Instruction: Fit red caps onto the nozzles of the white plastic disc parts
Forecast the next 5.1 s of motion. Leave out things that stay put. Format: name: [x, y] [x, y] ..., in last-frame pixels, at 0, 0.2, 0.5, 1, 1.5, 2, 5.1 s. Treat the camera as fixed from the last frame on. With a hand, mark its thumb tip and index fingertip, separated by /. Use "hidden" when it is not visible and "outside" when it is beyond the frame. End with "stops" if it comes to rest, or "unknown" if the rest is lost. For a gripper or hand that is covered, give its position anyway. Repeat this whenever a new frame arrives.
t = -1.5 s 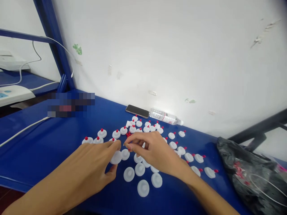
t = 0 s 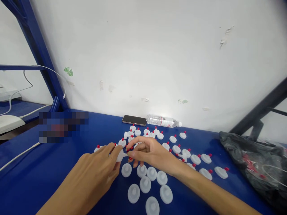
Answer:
white plastic nozzle disc: [120, 156] [120, 156] [122, 156] [123, 156] [131, 156] [135, 160] [130, 157]
left hand: [110, 158]/[119, 154] [112, 158]/[120, 154] [116, 157]/[123, 151] [114, 161]/[123, 160] [128, 158]/[130, 150] [136, 164]/[134, 155] [139, 166]/[139, 150]
right hand: [124, 156]/[126, 151] [124, 156]/[127, 151] [127, 152]/[127, 152] [130, 147]/[126, 148] [132, 138]/[125, 144] [134, 144]/[129, 145] [130, 173]/[122, 154]

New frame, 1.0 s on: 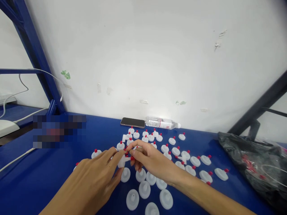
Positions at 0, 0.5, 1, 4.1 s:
white plastic nozzle disc: [122, 161] [129, 161] [133, 165] [126, 163]
left hand: [112, 166]/[121, 164] [126, 162]/[129, 154] [135, 168]/[133, 159] [138, 171]/[137, 153]
right hand: [128, 151]/[125, 152] [130, 142]/[123, 148] [133, 148]/[128, 149] [128, 179]/[120, 159]

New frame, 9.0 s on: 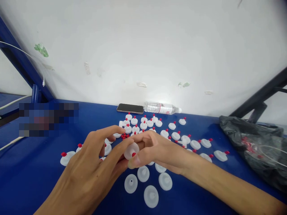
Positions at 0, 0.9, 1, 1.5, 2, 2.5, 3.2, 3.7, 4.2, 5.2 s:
white plastic nozzle disc: [131, 151] [107, 155] stops
white plastic nozzle disc: hidden [137, 160] [137, 158] [107, 149] [106, 152] [111, 153] [120, 150] [123, 154] [114, 167] [104, 164]
white plastic nozzle disc: [148, 160] [148, 160] [148, 160] [148, 160] [148, 160] [148, 160] [148, 160] [148, 160] [148, 160] [104, 150]
small red cap: [134, 155] [109, 152] [106, 152] stops
right hand: [126, 181]/[119, 160] [134, 153]/[136, 153] [136, 155]/[137, 158] [134, 138]/[132, 145] [136, 139]/[133, 145] [124, 147]/[126, 149] [123, 148]/[122, 134] [122, 156]/[112, 146] [135, 141]/[134, 141] [135, 144]/[127, 141]

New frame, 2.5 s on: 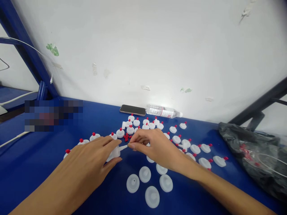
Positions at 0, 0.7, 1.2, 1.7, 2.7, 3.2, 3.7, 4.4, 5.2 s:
white plastic nozzle disc: [115, 152] [127, 148] [134, 151] [119, 165] [110, 162] [110, 162] [110, 162] [110, 162] hidden
white plastic nozzle disc: [151, 158] [151, 158] [151, 158] [151, 158] [111, 148] [113, 150] [121, 151] [125, 145] [135, 153]
small red cap: hidden hidden hidden hidden hidden hidden [128, 143] [132, 138] [139, 155]
left hand: [113, 154]/[119, 144] [126, 152]/[135, 133] [133, 153]/[142, 132] [113, 165]/[132, 143] [113, 149]/[117, 141] [117, 150]/[119, 147] [126, 150]/[125, 141] [130, 150]/[130, 130] unknown
right hand: [128, 146]/[130, 149] [130, 147]/[128, 134] [132, 153]/[120, 145] [139, 141]/[138, 141] [138, 145]/[129, 141] [140, 141]/[130, 143] [129, 144]/[127, 143] [132, 142]/[137, 136] [136, 168]/[123, 142]

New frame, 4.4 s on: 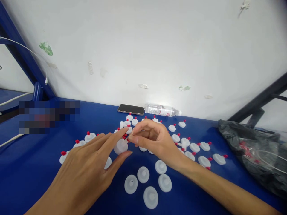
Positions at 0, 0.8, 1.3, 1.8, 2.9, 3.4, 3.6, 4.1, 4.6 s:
white plastic nozzle disc: [121, 146] [130, 155] [122, 168] [110, 173] [105, 171] stops
white plastic nozzle disc: [161, 167] [161, 167] [161, 167] [156, 161] [112, 156] [117, 155] [116, 152] [133, 163] [127, 159]
small red cap: [127, 139] [135, 156] [128, 161] hidden [105, 168] stops
small red cap: hidden hidden [127, 146] [127, 146] hidden [128, 146] [128, 148] [135, 162] [129, 153]
right hand: [127, 143]/[134, 136] [131, 170]/[119, 143] [138, 159]/[140, 154] [161, 154]/[158, 160] [130, 148]/[130, 151] [124, 152]/[124, 149] [125, 157]/[126, 149] [128, 179]/[114, 156] [129, 149]/[128, 147]

